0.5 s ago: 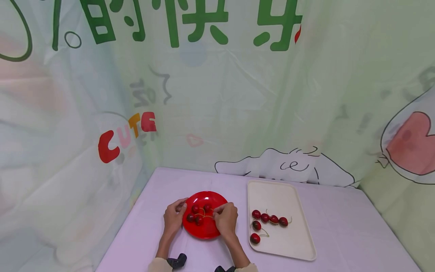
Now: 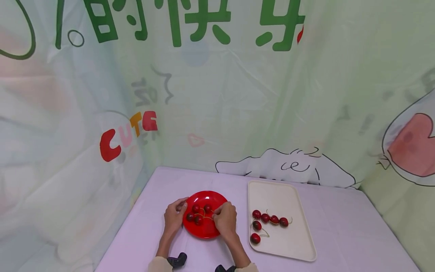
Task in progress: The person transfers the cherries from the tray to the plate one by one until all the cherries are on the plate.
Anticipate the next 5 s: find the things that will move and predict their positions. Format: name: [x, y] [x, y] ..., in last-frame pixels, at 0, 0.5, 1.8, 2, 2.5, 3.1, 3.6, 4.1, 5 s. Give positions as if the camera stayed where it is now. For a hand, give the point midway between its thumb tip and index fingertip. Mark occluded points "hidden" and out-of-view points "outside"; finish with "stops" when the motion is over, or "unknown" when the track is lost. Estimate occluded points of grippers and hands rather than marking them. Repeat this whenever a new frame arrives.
right hand: [223, 211] [225, 211] [252, 210] [259, 211] [276, 215] [287, 221] [285, 228] [278, 234] [277, 236]

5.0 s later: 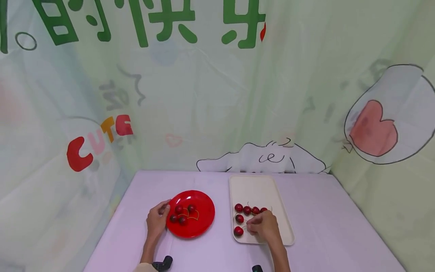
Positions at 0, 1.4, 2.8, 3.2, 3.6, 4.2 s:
pair of red cherries with joined stems: [240, 225] [242, 226] [242, 220] [241, 216] [237, 217] [233, 215]
right hand: [258, 225] [261, 219] [262, 215] [261, 213] [258, 212] [254, 210]

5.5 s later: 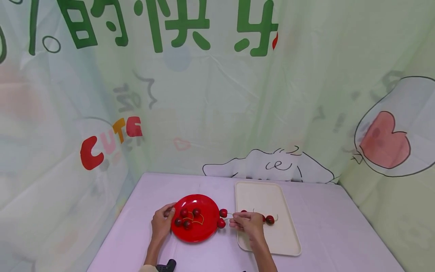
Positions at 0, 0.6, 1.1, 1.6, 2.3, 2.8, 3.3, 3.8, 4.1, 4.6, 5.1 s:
pair of red cherries with joined stems: [223, 218] [213, 221] [208, 223] [207, 224] [206, 222] stops
right hand: [244, 214] [234, 216] [229, 217] [228, 216] [227, 214] [224, 215] [222, 216] [222, 216] [221, 217] [222, 219] [229, 213]

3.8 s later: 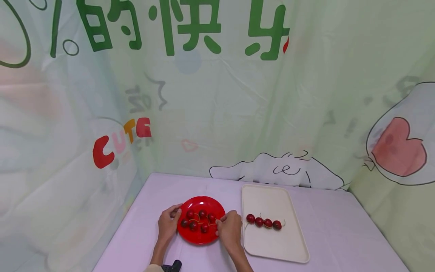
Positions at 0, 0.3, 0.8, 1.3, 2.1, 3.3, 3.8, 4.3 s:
right hand: [228, 220] [227, 220] [228, 222] [236, 216] [259, 213] [296, 214] [299, 216] [296, 219]

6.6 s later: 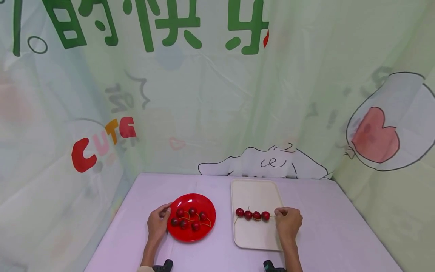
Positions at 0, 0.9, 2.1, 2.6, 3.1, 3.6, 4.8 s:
single red cherry: [266, 216] [262, 209] [248, 205] [236, 206] [230, 207] [222, 207] [209, 209]
right hand: [287, 209] [285, 204] [269, 200] [257, 202] [251, 202] [242, 203] [227, 204]

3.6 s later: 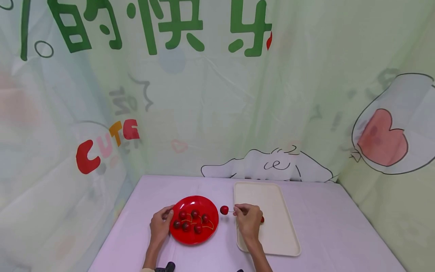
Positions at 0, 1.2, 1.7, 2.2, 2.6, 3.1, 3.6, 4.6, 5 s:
single red cherry: [224, 210] [211, 211] stops
right hand: [245, 206] [230, 207] [230, 207] [229, 210] [229, 212] [229, 211] [236, 209] [265, 201] [263, 204]

